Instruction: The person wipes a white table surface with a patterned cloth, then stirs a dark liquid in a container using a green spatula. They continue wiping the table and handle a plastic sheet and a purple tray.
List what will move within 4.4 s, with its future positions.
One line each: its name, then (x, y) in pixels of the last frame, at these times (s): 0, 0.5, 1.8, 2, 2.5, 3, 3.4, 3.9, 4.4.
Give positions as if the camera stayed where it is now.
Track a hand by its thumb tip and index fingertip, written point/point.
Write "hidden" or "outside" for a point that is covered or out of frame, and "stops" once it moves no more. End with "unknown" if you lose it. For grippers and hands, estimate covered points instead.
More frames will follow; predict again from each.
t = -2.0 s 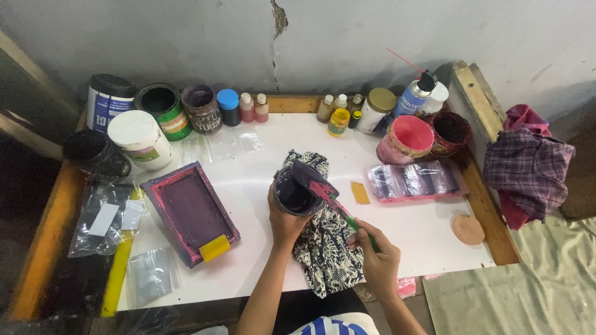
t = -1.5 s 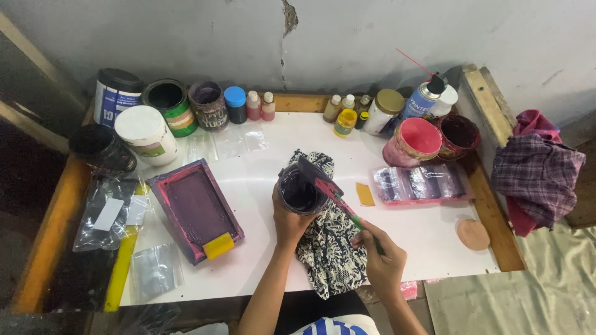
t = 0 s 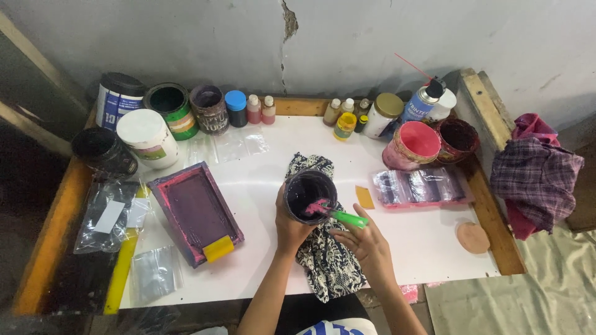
tub of dark purple ink: (309, 196) (288, 159) (298, 117) stops
green-handled spatula: (333, 214) (310, 162) (321, 113) stops
black and white patterned cloth: (326, 251) (323, 234) (327, 222) (328, 221) (326, 229) (331, 228) (329, 245) (322, 262) (315, 239)
left hand: (323, 215)/(284, 187) (313, 172)/(267, 150) (310, 163)/(301, 156) (303, 158)/(302, 142) (298, 176)/(305, 156) (299, 180)/(303, 162) (308, 217)/(308, 213) (292, 208)/(293, 215) (295, 215)/(294, 220)
right hand: (364, 229)/(356, 205) (306, 213)/(312, 198) (302, 212)/(308, 193) (301, 213)/(308, 194) (302, 211)/(309, 193) (316, 206)/(319, 193) (309, 205)/(306, 200) (292, 258)/(299, 230) (297, 235)/(301, 216)

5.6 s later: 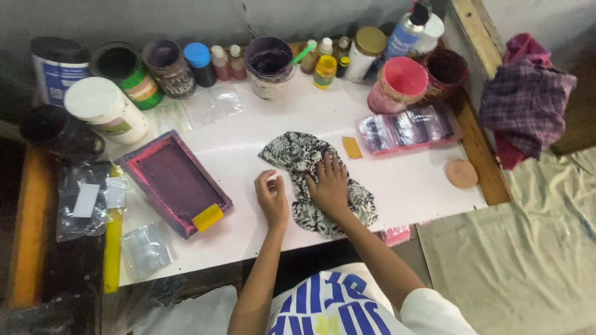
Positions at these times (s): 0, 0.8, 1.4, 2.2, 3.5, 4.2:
black and white patterned cloth: (321, 183) (316, 159) (332, 168) (298, 135) (294, 157) (421, 193)
right hand: (304, 176)/(318, 164) (307, 158)/(316, 147) (323, 148)/(343, 128) (274, 127)/(277, 113) (266, 156)/(265, 141) (410, 175)/(415, 165)

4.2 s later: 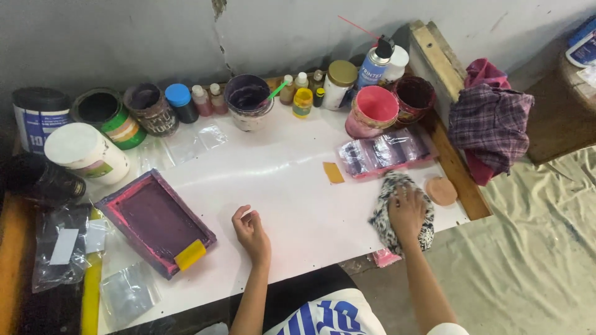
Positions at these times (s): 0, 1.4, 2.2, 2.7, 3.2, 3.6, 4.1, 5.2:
clear plastic sheet strip: (189, 144) (189, 144) (185, 148) (183, 147) (193, 146) (231, 145) (261, 164) (274, 165)
left hand: (254, 213)/(247, 209) (244, 178)/(239, 174) (243, 177)/(242, 174) (214, 143)/(213, 143) (200, 142)/(195, 141) (180, 142)/(186, 142) (161, 141)/(154, 160) (228, 146)/(212, 138)
right hand: (393, 196)/(397, 186) (230, 142)/(227, 135) (220, 134)/(219, 134) (216, 134)/(218, 135) (227, 138)/(229, 137) (277, 153)/(277, 153) (328, 192)/(325, 191) (324, 191)/(323, 189)

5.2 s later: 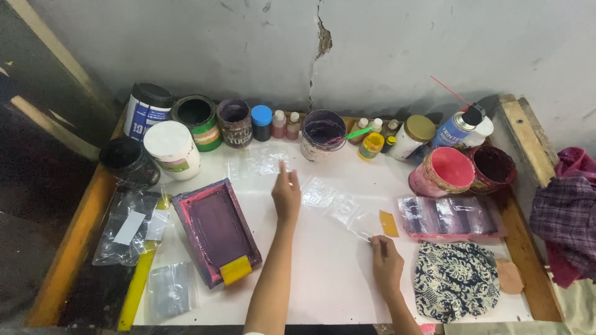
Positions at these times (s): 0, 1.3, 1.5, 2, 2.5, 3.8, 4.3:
left hand: (294, 173)/(281, 162) (308, 219)/(302, 209) (308, 219)/(302, 209) (308, 219)/(301, 210) (306, 219)/(298, 209) (305, 219)/(300, 210) (305, 218)/(290, 208)
right hand: (376, 242)/(374, 239) (369, 226)/(369, 218) (371, 224)/(372, 216) (369, 223)/(372, 215) (369, 224)/(373, 215) (372, 224)/(377, 215) (366, 208)/(378, 200)

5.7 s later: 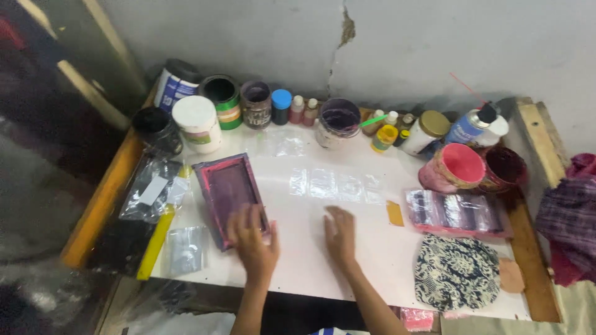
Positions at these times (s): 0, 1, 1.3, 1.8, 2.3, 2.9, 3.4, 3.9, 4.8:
green-handled spatula: (362, 124) (362, 124) (362, 124) (362, 124) (362, 124) (362, 124) (363, 125) (380, 133) (403, 210)
purple tray-like printing screen: (230, 200) (318, 195) (371, 189) (375, 190) stops
yellow squeegee card: hidden (323, 233) (370, 224) (377, 223) stops
left hand: (273, 222)/(256, 207) (301, 231)/(294, 215) (350, 216)/(348, 201) (357, 213)/(354, 201) (361, 215)/(355, 202) (361, 214)/(353, 201) stops
right hand: (327, 219)/(328, 208) (344, 228)/(344, 217) (394, 221)/(395, 214) (398, 219)/(400, 214) (399, 220)/(398, 214) (387, 171)/(391, 166) (376, 118)/(364, 130) (407, 147)/(400, 141) (428, 227)/(419, 222)

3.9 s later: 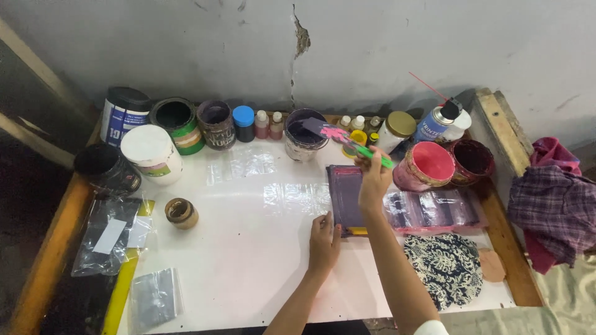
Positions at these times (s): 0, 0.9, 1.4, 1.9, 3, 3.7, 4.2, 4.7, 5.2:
green-handled spatula: (348, 141) (382, 215) (393, 223) (334, 143) (322, 140) stops
yellow squeegee card: (358, 230) (358, 230) (358, 230) (358, 230) (356, 230) (355, 219) (350, 181) (348, 202) (357, 229)
left hand: (338, 226)/(330, 211) (336, 226)/(327, 212) (335, 227)/(327, 212) (336, 226)/(328, 213) (367, 242)/(337, 196) stops
right hand: (377, 154)/(369, 148) (407, 231)/(399, 226) (419, 232)/(410, 231) (351, 145)/(346, 144) (360, 231)/(353, 227) (358, 222)/(353, 220) (348, 181)/(345, 178) (353, 203)/(347, 201) (360, 231)/(357, 229)

